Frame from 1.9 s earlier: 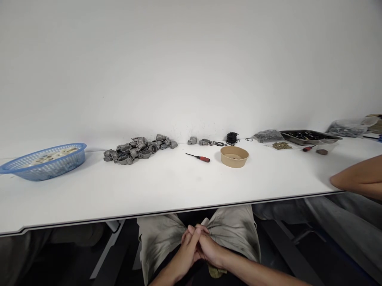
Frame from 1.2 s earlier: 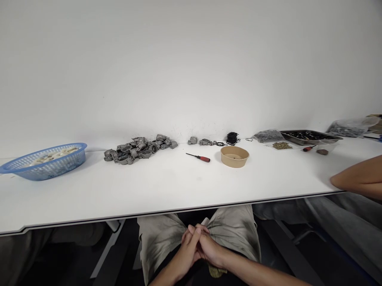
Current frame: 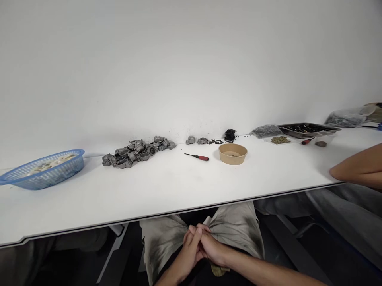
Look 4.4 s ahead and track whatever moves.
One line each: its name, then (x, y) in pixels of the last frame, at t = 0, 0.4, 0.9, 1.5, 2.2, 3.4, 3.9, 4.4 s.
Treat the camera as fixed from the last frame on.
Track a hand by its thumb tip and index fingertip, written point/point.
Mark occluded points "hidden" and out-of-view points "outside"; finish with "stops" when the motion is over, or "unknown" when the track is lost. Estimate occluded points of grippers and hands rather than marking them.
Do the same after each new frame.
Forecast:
right hand: (190, 224)/(185, 241) (190, 223)/(186, 240) (190, 223)/(186, 240) (190, 223)/(188, 242) (190, 224)/(188, 237) (190, 225)/(187, 241) (190, 223)/(186, 240) (190, 223)/(188, 234)

